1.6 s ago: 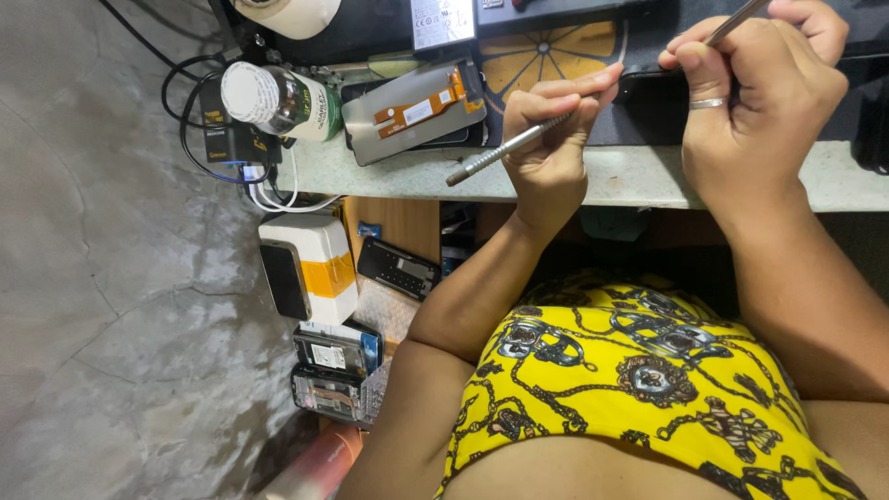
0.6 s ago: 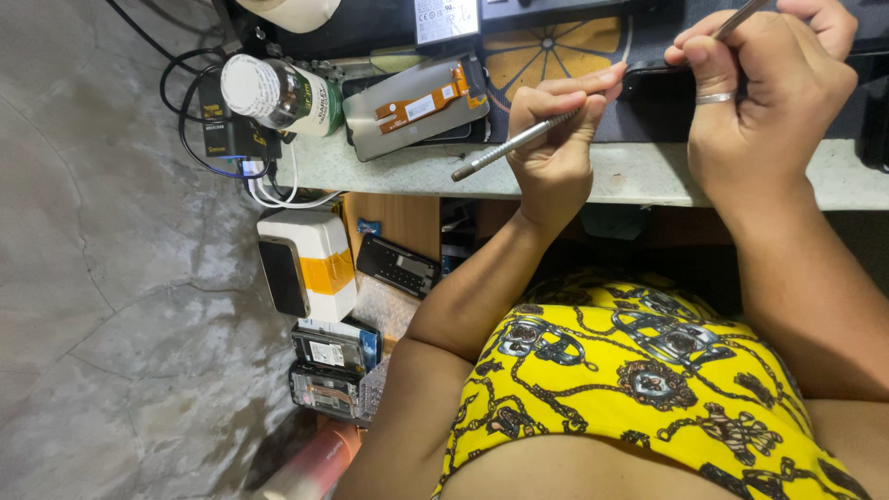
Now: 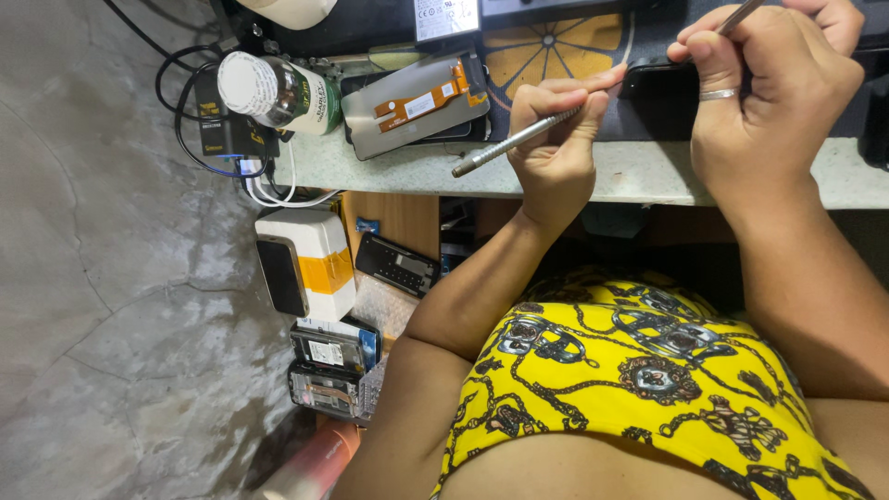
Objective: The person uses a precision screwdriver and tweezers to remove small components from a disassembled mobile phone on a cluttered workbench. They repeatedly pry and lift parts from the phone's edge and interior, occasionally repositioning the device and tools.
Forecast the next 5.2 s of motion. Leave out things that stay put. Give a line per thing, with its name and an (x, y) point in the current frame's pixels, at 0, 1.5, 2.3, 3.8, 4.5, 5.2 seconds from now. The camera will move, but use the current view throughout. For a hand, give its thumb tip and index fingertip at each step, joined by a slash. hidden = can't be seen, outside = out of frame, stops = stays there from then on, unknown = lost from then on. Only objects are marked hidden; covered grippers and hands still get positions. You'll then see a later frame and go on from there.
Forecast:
silver precision knife with ribbed grip: (529, 132) (517, 122) (549, 106) (571, 121) (570, 82) (552, 93)
thin metal pry tool: (736, 17) (740, 19) (753, 23) (777, 52) (779, 38) (717, 60)
black phone frame with red side button: (667, 82) (670, 86) (674, 93) (672, 120) (671, 114) (644, 107)
left hand: (600, 101)/(580, 105) (585, 100)/(569, 106) (624, 95)/(617, 81) (634, 122)/(613, 108) (636, 100)/(613, 90) (622, 88)/(608, 82)
right hand: (710, 66)/(702, 72) (713, 69)/(706, 76) (717, 78)/(706, 87) (710, 95)/(701, 113) (709, 88)/(704, 107) (669, 78)/(657, 92)

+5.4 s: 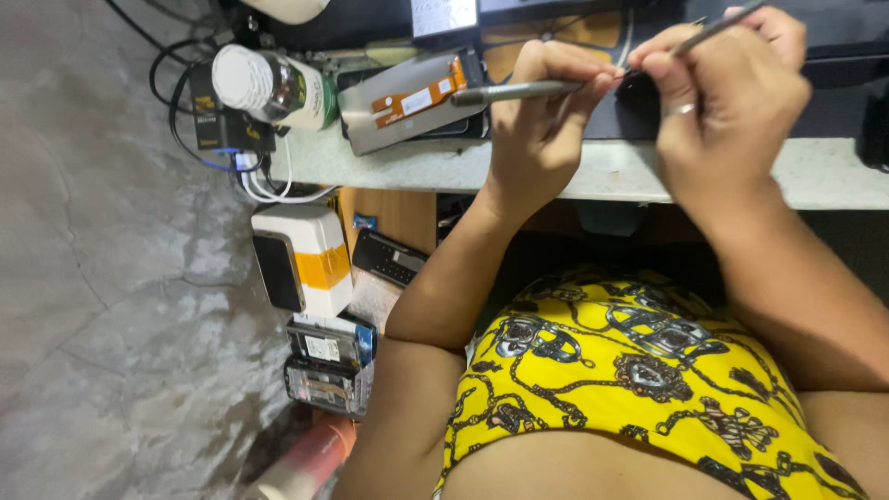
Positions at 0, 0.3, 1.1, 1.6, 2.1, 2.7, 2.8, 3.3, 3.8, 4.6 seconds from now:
silver precision knife with ribbed grip: (532, 90) (490, 89) (544, 122) (563, 113) (608, 82) (587, 63) (576, 59) (627, 55) (658, 68) (638, 80)
thin metal pry tool: (702, 36) hidden hidden outside outside outside outside outside outside outside
black phone frame with red side button: (640, 100) (649, 68) (648, 41) (646, 80) (741, 44) (740, 50) (733, 51) (787, 16) (808, 11) (800, 18)
left hand: (603, 79)/(588, 71) (548, 71)/(540, 61) (602, 77)/(583, 81) (613, 89)/(605, 65) outside outside (691, 20)/outside (750, 27)/outside (775, 45)/(711, 11) (752, 42)/(691, 22)
right hand: (669, 68)/(664, 82) (681, 42)/(675, 55) (654, 34)/(653, 35) (643, 39)/(663, 36) outside outside outside outside outside outside

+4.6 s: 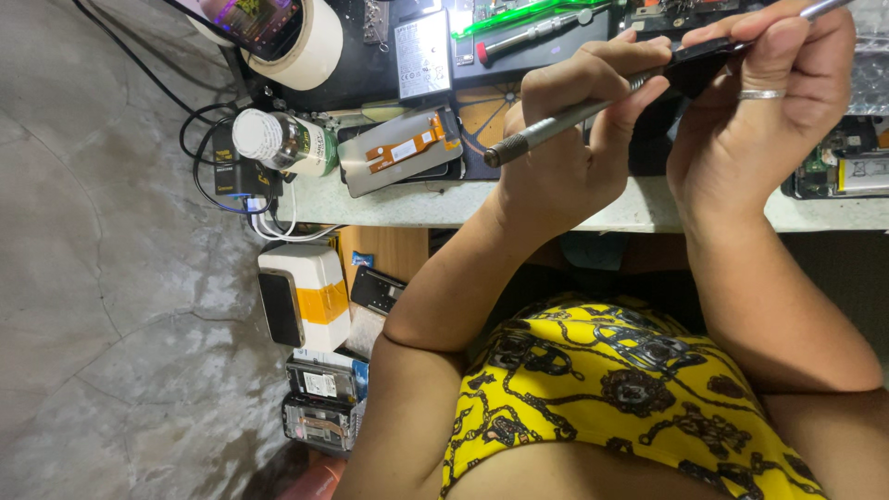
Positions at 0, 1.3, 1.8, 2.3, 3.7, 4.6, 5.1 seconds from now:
silver precision knife with ribbed grip: (572, 115) (509, 139) (565, 129) (582, 131) (557, 132) (583, 117) (654, 119)
thin metal pry tool: (817, 10) (833, 13) (824, 13) (821, 20) (813, 16) (828, 15) (841, 54)
black phone frame with red side button: (690, 69) (681, 79) (694, 69) (696, 71) (676, 71) (703, 69) (730, 83)
left hand: (652, 86)/(603, 73) (606, 116)/(539, 98) (651, 96)/(603, 84) (664, 96)/(619, 83) (638, 84)/(597, 85) (667, 95)/(620, 74) (705, 116)/(682, 88)
right hand: (787, 36)/(752, 52) (803, 39)/(762, 57) (792, 44)/(753, 58) (784, 50)/(752, 61) (793, 40)/(753, 58) (802, 40)/(763, 56) (804, 79)/(770, 86)

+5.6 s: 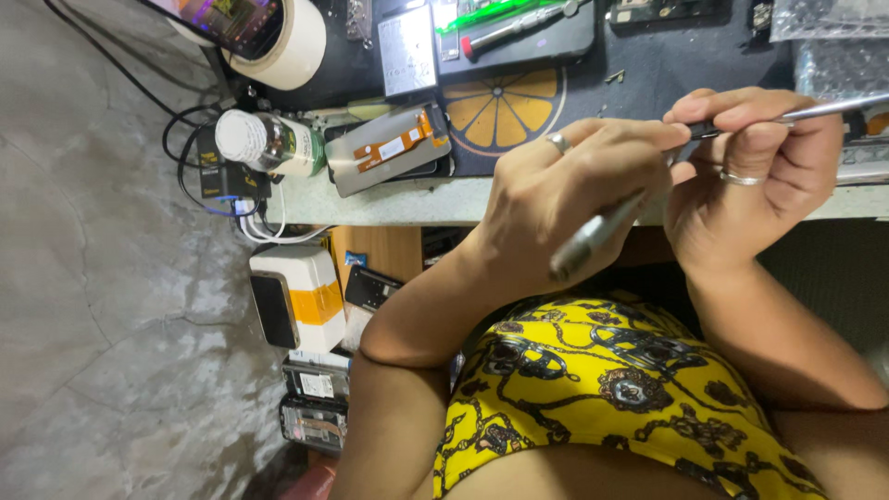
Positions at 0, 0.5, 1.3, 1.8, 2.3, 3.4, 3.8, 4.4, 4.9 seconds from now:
silver precision knife with ribbed grip: (611, 222) (600, 166) (588, 166) (596, 157) (600, 157) (552, 152) (540, 238) (579, 239) (573, 237)
thin metal pry tool: (817, 111) (810, 128) (809, 128) (817, 125) (815, 162) (823, 112) (821, 77) (818, 69) (820, 64)
black phone frame with red side button: (699, 132) (691, 146) (696, 143) (698, 142) hidden (693, 114) (675, 112) (680, 107) (676, 105)
left hand: (667, 184)/(656, 163) (671, 174)/(646, 145) (681, 164)/(638, 129) (682, 160)/(646, 121) (692, 158)/(654, 115) (657, 140)/(609, 111) (624, 173)/(619, 158) (631, 167)/(645, 152) (620, 159)/(629, 156)
right hand: (766, 135)/(739, 128) (743, 148)/(723, 137) (732, 142)/(716, 117) (771, 135)/(746, 119) (724, 157)/(717, 130) (745, 115)/(735, 100) (747, 109)/(748, 91) (742, 103)/(745, 80) (742, 101)/(746, 78)

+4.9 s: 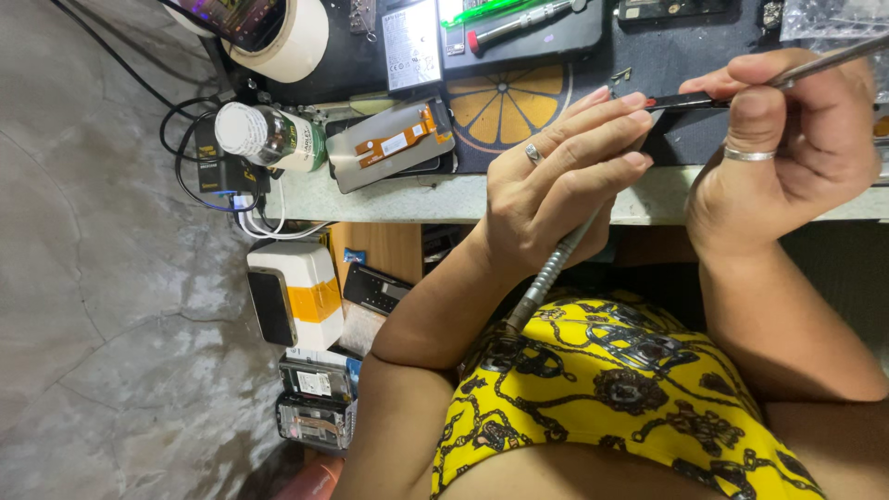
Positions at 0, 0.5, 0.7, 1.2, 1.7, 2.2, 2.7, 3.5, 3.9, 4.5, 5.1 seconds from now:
silver precision knife with ribbed grip: (578, 233) (574, 223) (561, 220) (552, 215) (530, 192) (511, 177) (515, 189) (517, 188) (525, 200) (531, 200) (563, 170)
thin metal pry tool: (825, 61) (822, 64) (822, 60) (820, 58) (824, 55) (842, 55) (835, 48) (833, 47) (836, 44) (834, 50) (827, 41)
black phone frame with red side button: (681, 101) (675, 103) (673, 102) (671, 101) (677, 99) (688, 100) (685, 97) (686, 100) (684, 98) (687, 106) (700, 109)
left hand: (625, 156)/(635, 152) (627, 149)/(624, 147) (618, 146)/(614, 145) (610, 147)/(604, 148) (606, 144)/(597, 145) (590, 157)/(580, 149) (593, 159)/(587, 149) (594, 161)/(587, 151) (608, 160)/(594, 149) (614, 161)/(600, 145) (667, 145)/(655, 127)
right hand: (747, 98)/(750, 75) (753, 93)/(750, 74) (754, 92)/(751, 79) (751, 83)/(748, 78) (756, 86)/(752, 78) (792, 73)/(779, 65) (797, 68)/(782, 61) (793, 71)/(782, 62) (792, 67)/(780, 66) (790, 76)/(777, 72) (762, 83)/(749, 83)

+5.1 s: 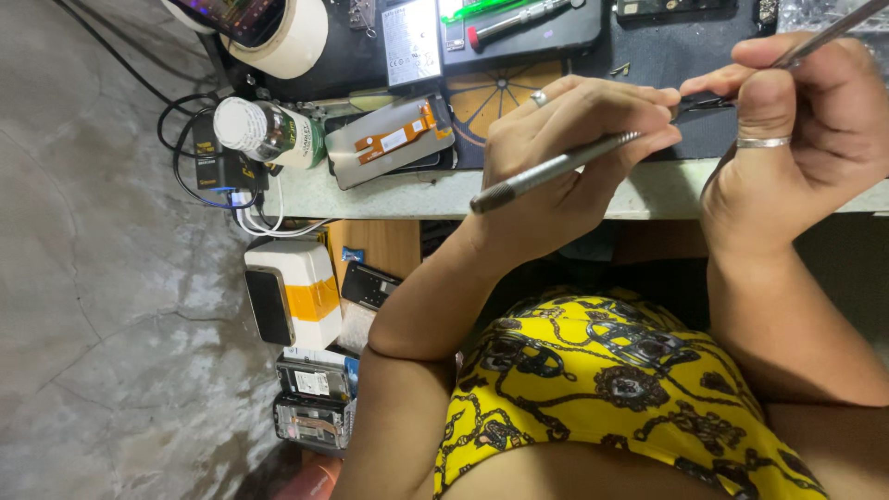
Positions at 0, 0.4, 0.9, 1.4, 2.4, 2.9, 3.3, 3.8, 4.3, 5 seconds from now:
silver precision knife with ribbed grip: (564, 162) (588, 131) (693, 61) (690, 37) (552, 166) (548, 186) (554, 189) (568, 194) (634, 147) (645, 89)
thin metal pry tool: (828, 33) (820, 35) (813, 32) (829, 53) (819, 35) (813, 31) (813, 29) (815, 30) (808, 28) (794, 36)
black phone frame with red side button: (702, 101) (702, 104) (715, 97) (706, 95) (688, 92) (680, 91) (682, 93) (685, 96) (704, 96) hidden
left hand: (668, 136)/(657, 118) (683, 129)/(661, 105) (696, 107)/(705, 23) (706, 91)/(685, 52) (650, 129)/(633, 112) (637, 137)/(624, 121) (639, 145)/(632, 122) (649, 146)/(641, 127) (676, 115)/(681, 86) (688, 106)/(665, 70)
right hand: (763, 75)/(750, 76) (751, 86)/(738, 79) (740, 83)/(732, 83) (729, 90)/(731, 77) (741, 82)/(734, 65) (739, 69)/(735, 64) (741, 71)/(738, 66) (736, 75)/(733, 69) (739, 70)/(732, 65) (712, 70)/(709, 72)

